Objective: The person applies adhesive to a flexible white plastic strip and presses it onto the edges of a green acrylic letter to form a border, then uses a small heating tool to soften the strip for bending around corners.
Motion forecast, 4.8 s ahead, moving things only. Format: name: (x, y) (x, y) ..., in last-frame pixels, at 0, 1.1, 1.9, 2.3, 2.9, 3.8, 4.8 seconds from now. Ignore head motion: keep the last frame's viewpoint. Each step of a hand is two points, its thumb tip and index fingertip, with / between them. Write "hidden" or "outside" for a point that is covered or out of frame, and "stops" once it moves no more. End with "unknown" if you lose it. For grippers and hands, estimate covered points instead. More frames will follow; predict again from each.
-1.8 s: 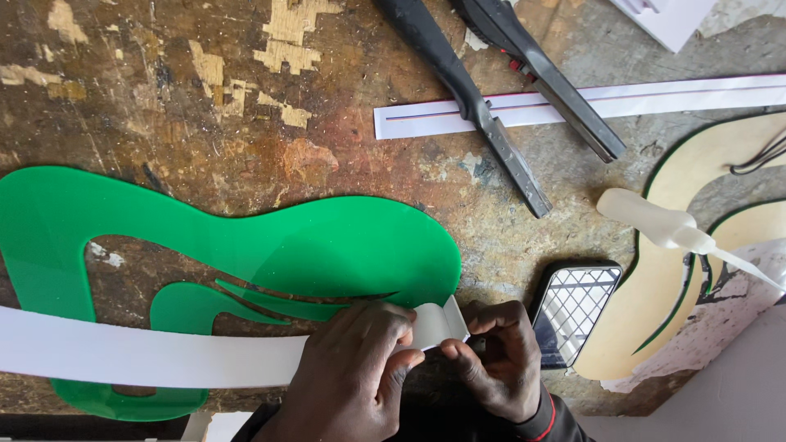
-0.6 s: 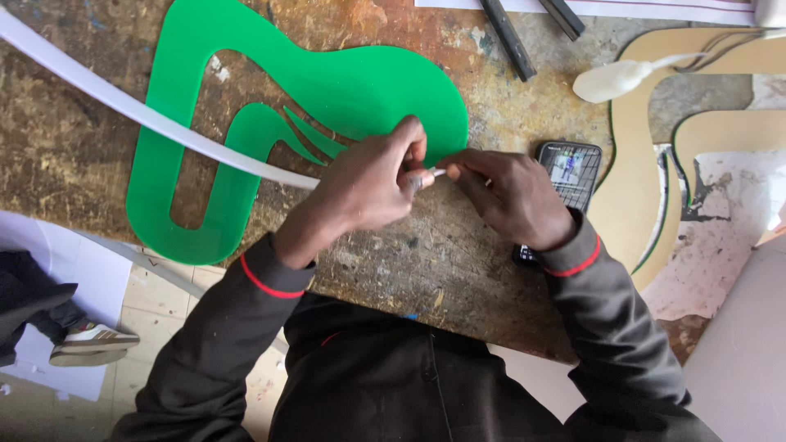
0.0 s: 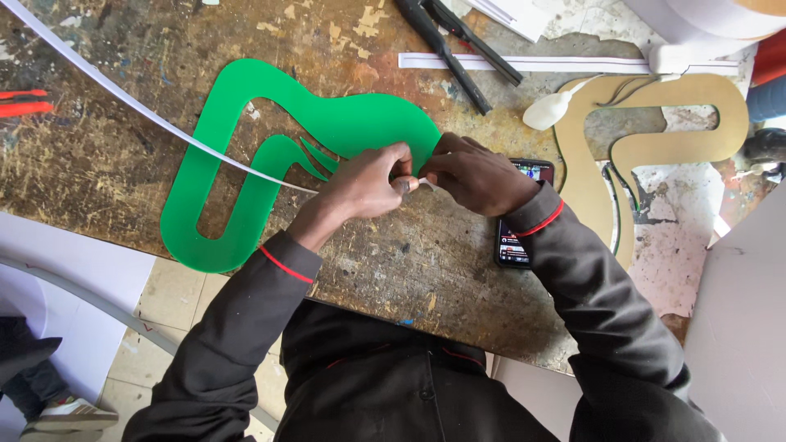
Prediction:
long flexible white plastic strip: (178, 133) (197, 139) (206, 143) (207, 142) (210, 134) (204, 121) (199, 104)
left hand: (414, 182)/(408, 178) (377, 206)/(388, 193) (379, 211)/(392, 191) (379, 208)/(392, 191) (378, 209)/(390, 191) (376, 194)/(393, 187) (352, 184)/(362, 180)
right hand: (427, 176)/(427, 182) (431, 180)/(419, 182) (431, 179)/(419, 182) (431, 177)/(419, 181) (433, 178)/(415, 180) (431, 181)/(411, 178) (440, 185)/(406, 180)

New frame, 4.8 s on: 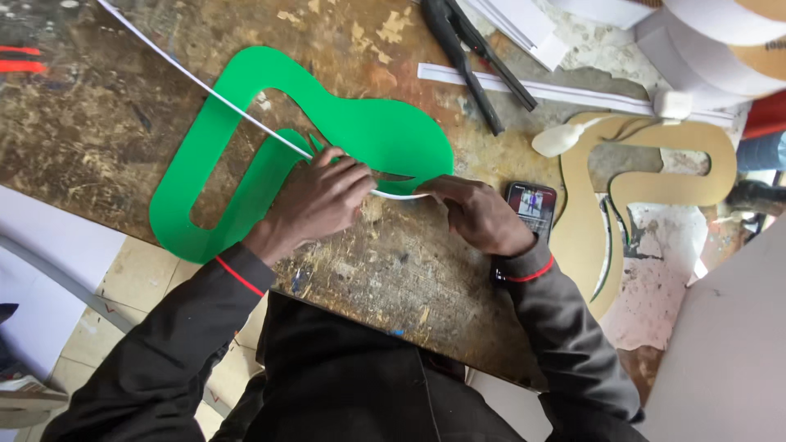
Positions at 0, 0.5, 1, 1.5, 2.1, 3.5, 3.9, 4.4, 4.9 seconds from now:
left hand: (359, 192)/(370, 190) (357, 196)/(374, 191) (362, 204)/(374, 203) (375, 204)/(386, 205) (382, 204)/(386, 207) (386, 202)/(387, 208) (387, 202)/(383, 212) (385, 202)/(389, 209) (387, 200)/(383, 213)

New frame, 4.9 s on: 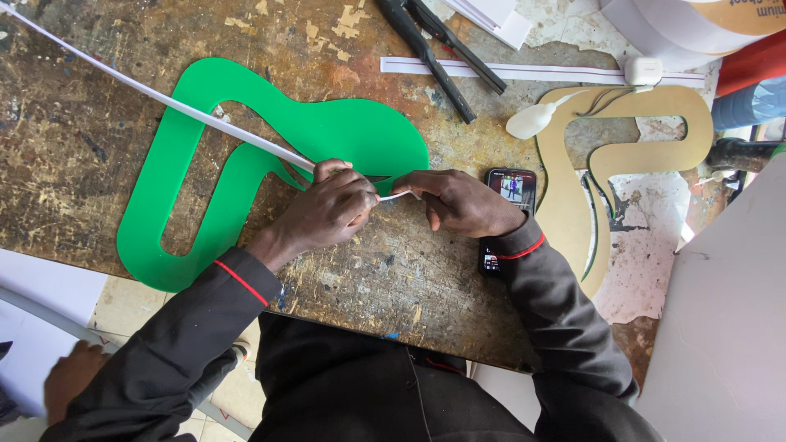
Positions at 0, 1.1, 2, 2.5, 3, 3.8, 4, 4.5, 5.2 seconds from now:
long flexible white plastic strip: (174, 104) (162, 97) (163, 97) (167, 91) (177, 90) (191, 86) stops
small white glue bottle with long nozzle: (531, 120) (531, 120) (531, 120) (531, 120) (532, 120) (472, 154) (448, 150) (427, 149) (417, 151)
left hand: (365, 200)/(362, 214) (363, 202)/(354, 218) (366, 202)/(355, 219) (365, 202)/(354, 218) (366, 200)/(356, 216) (378, 200)/(370, 206) (381, 197)/(371, 198) (381, 195)/(369, 193) (378, 198)/(377, 199)
right hand: (424, 192)/(394, 196) (419, 195)/(391, 201) (416, 194)/(394, 203) (433, 186)/(408, 175) (524, 125)/(549, 104) (460, 141)/(473, 133) (435, 137)/(451, 119) (412, 137)/(422, 129) (404, 141)/(408, 136)

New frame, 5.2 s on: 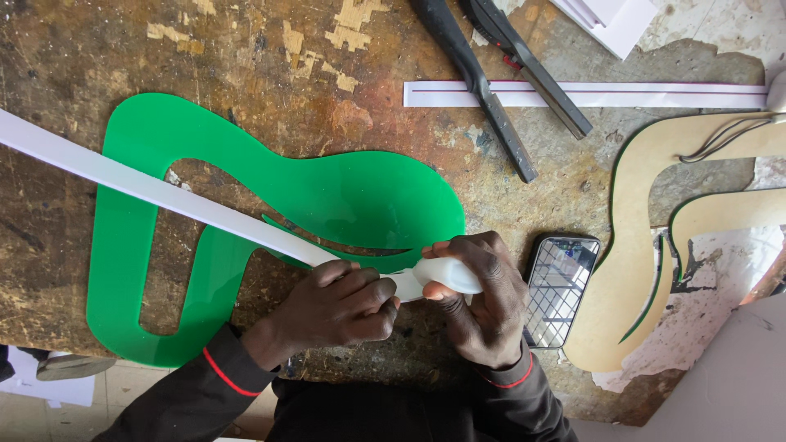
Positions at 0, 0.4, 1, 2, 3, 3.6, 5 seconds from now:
long flexible white plastic strip: (123, 178) (124, 178) (122, 178) (86, 188) (31, 254) (59, 228) outside
small white glue bottle with long nozzle: (447, 274) (456, 270) (486, 262) (614, 210) (609, 219) (609, 219) hidden
left hand: (392, 297)/(391, 311) (392, 291)/(392, 311) (391, 286)/(390, 310) (385, 281)/(384, 304) (375, 287)/(367, 315) (356, 305)/(363, 311) (343, 298)/(335, 313)
right hand: (432, 289)/(436, 253) (438, 285)/(443, 246) (466, 277)/(475, 233) (584, 223)/(630, 190) (427, 323)/(428, 319) (409, 294)/(416, 279) outside

